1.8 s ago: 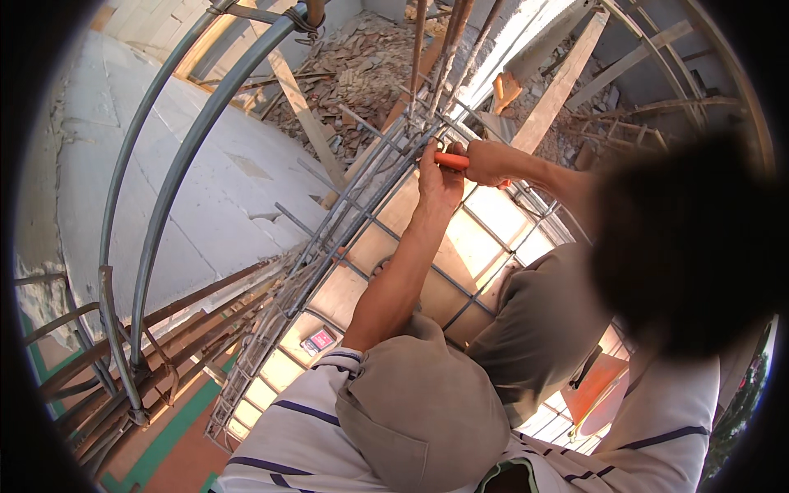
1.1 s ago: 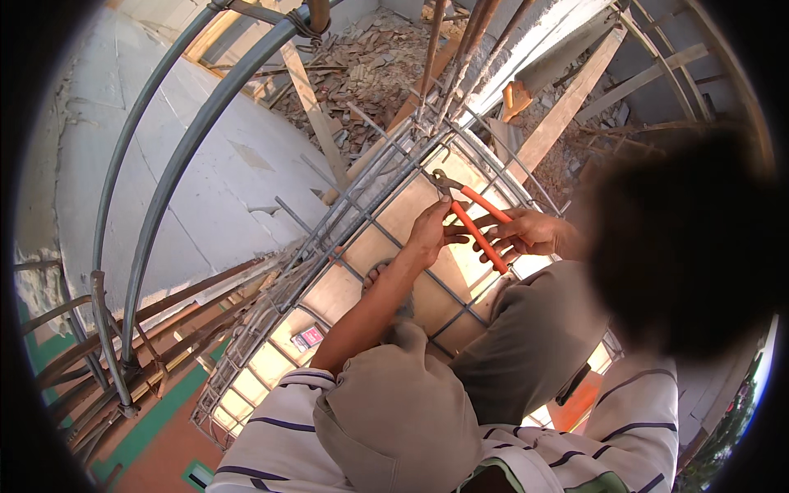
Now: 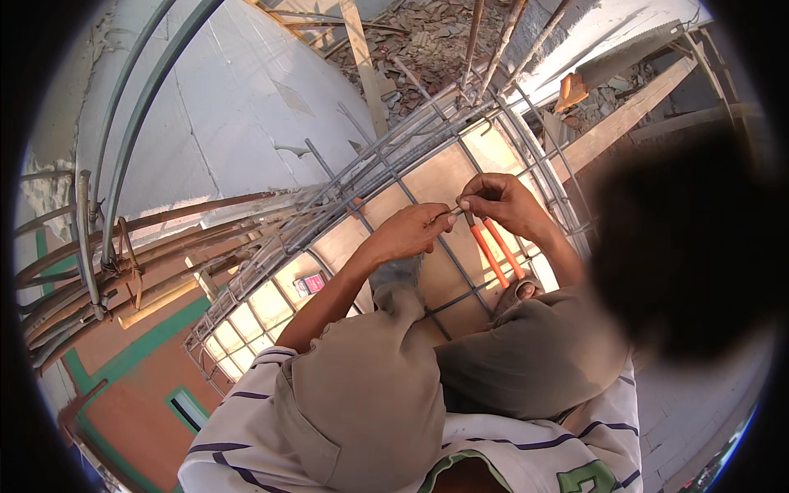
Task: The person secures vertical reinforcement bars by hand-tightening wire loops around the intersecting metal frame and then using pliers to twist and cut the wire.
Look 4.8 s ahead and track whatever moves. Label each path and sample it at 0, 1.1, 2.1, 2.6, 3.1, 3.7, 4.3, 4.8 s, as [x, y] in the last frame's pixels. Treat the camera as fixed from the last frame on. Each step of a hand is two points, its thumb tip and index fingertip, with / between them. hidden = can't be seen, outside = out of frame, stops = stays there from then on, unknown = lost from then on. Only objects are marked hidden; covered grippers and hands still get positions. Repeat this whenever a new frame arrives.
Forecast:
orange-handled pliers: [488, 242] [482, 222] [371, 102] [390, 99] [382, 101] [386, 94] [358, 83] [383, 103]
left hand: [454, 217]/[447, 232] [349, 151]/[351, 151] [368, 146]/[364, 151] [373, 143]/[368, 148] [374, 145]/[365, 145] [383, 159]/[370, 156] [366, 157]/[357, 158] [369, 153]/[367, 158]
right hand: [463, 204]/[464, 204] [497, 251]/[502, 223] [386, 95]/[387, 93] [413, 82]/[404, 88] [392, 84]/[391, 82] [417, 78]/[400, 81] [372, 82]/[384, 64] [413, 90]/[409, 80]

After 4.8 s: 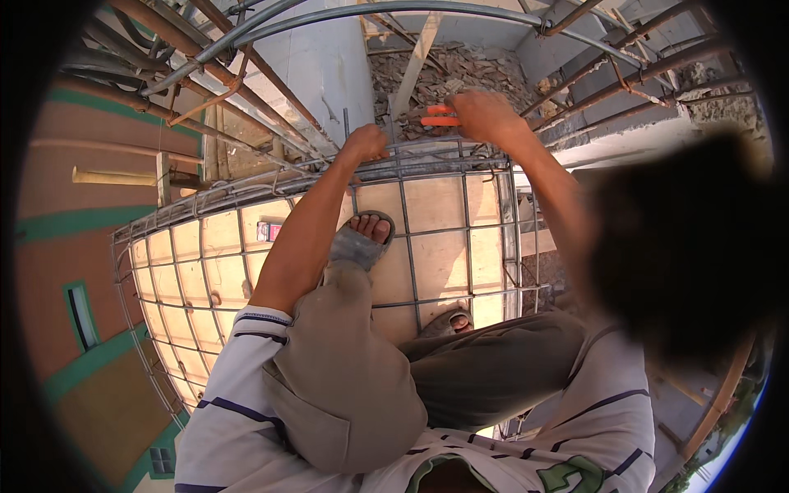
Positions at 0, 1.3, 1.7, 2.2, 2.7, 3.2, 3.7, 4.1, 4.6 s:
orange-handled pliers: [438, 116] [457, 264] stops
left hand: [383, 149]/[378, 152] [442, 214]/[443, 225] [443, 210]/[451, 224] [427, 214]/[426, 212] [364, 179]/[354, 180] [373, 169]/[370, 171] [370, 164]/[367, 168] stops
right hand: [459, 121]/[460, 112] [465, 263]/[476, 229] [471, 218]/[467, 209] [462, 219]/[457, 220] [426, 189]/[430, 174] [408, 181]/[417, 158] [400, 175]/[410, 159] [400, 172]/[404, 163] [408, 169]/[411, 166]

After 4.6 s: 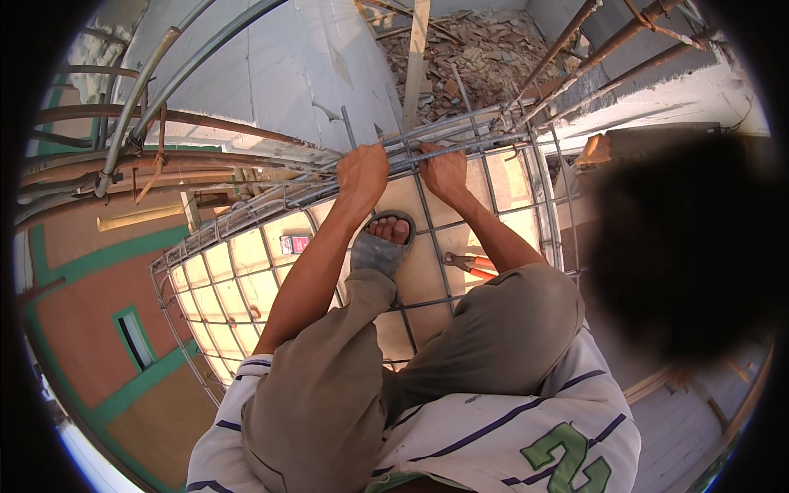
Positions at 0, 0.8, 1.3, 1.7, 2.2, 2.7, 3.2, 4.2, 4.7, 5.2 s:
left hand: [377, 158]/[374, 163] [410, 152]/[408, 156] [433, 157]/[413, 148] [425, 168]/[414, 147] [407, 156]/[406, 138] stops

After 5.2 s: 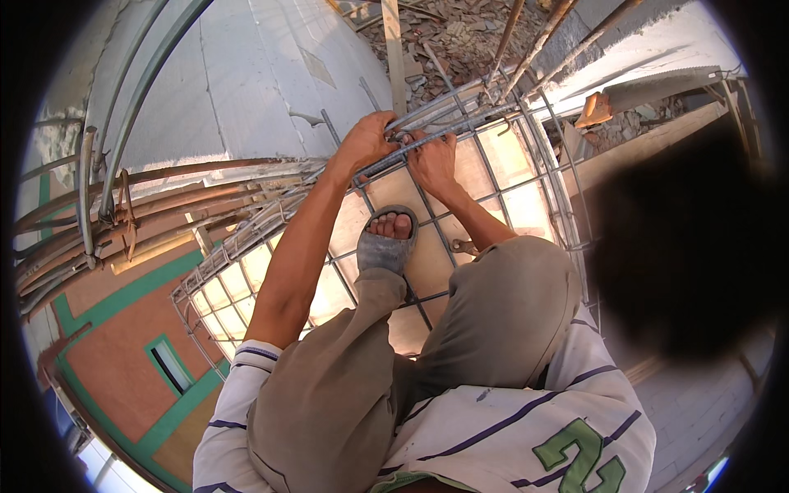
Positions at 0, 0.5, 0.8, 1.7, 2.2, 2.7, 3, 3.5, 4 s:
orange-handled pliers: [466, 248] [466, 248] [466, 248] [466, 248] [466, 248] [494, 250] [497, 244] [428, 210] [418, 191]
left hand: [402, 144]/[393, 133] [403, 141]/[391, 135] [399, 142]/[391, 137] [399, 144]/[392, 131] [392, 140]/[393, 133] stops
right hand: [408, 139]/[412, 141] [408, 138]/[410, 138] [408, 146]/[410, 141] [393, 184]/[399, 162] [430, 206]/[429, 172] [504, 261]/[507, 237] [507, 267]/[513, 246] [439, 230]/[429, 213] [437, 208]/[422, 187]

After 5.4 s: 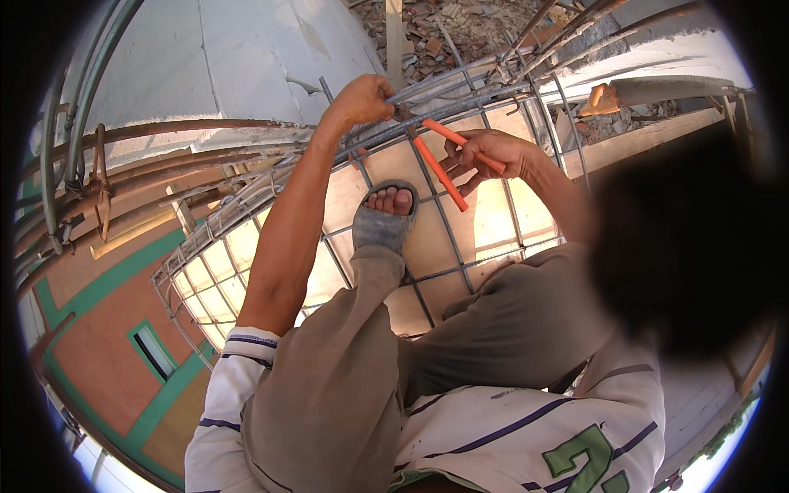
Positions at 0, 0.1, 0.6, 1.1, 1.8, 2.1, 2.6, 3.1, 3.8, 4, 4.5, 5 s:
orange-handled pliers: [441, 148] [442, 147] [433, 155] [463, 165] [464, 157] [467, 163] [468, 164] [459, 157] [443, 154] [453, 158] [480, 146] [476, 129]
left hand: [389, 109]/[390, 101] [391, 109]/[392, 100] [398, 104]/[394, 90] [460, 155]/[463, 144] [459, 163]/[468, 141] [461, 162]/[467, 139] [459, 160]/[467, 138] [445, 172]/[451, 130] [438, 177]/[442, 134] [460, 156]/[468, 129] [466, 139]/[466, 139] [478, 142]/[488, 123]
right hand: [461, 160]/[458, 157] [459, 161]/[457, 158] [451, 168]/[443, 164] [462, 163]/[455, 163] [462, 171]/[467, 176] [464, 166]/[464, 172] [461, 171]/[459, 174] [467, 178]/[456, 164] [470, 166]/[455, 159] [478, 149]/[459, 153] [491, 166]/[488, 147] [487, 151]/[487, 142]

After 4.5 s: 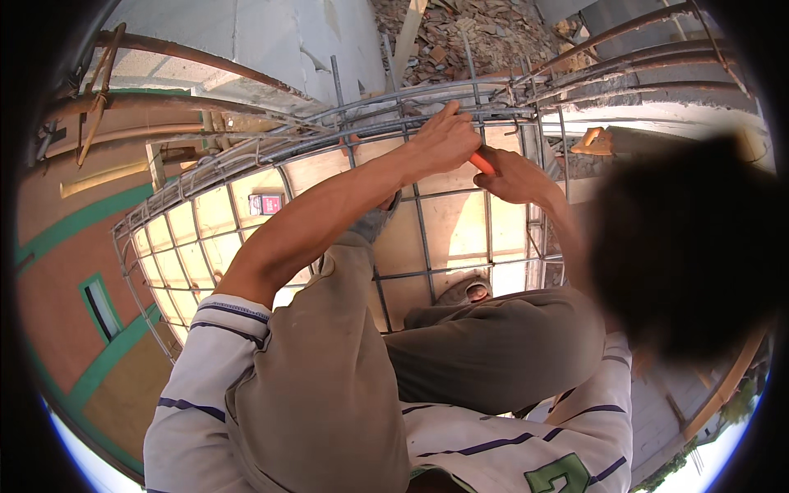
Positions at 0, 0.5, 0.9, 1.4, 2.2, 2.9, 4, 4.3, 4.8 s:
orange-handled pliers: [477, 159] [479, 142] [478, 141] [455, 134] [458, 133] [454, 139] [504, 178] [492, 157] [425, 123]
left hand: [463, 149]/[463, 149] [475, 154]/[489, 139] [473, 149]/[486, 138] [435, 136]/[441, 118] [392, 121]/[402, 112] [392, 123]/[397, 112] [482, 201]/[491, 185] [480, 183]/[471, 175] [378, 155]/[386, 136]
right hand: [482, 180]/[482, 162] [483, 165]/[483, 156] [491, 168]/[491, 160] [490, 164]/[485, 159] [490, 166]/[487, 153] [487, 167]/[484, 155] [509, 251]/[500, 240] [531, 252]/[516, 259] [489, 128]/[491, 132]

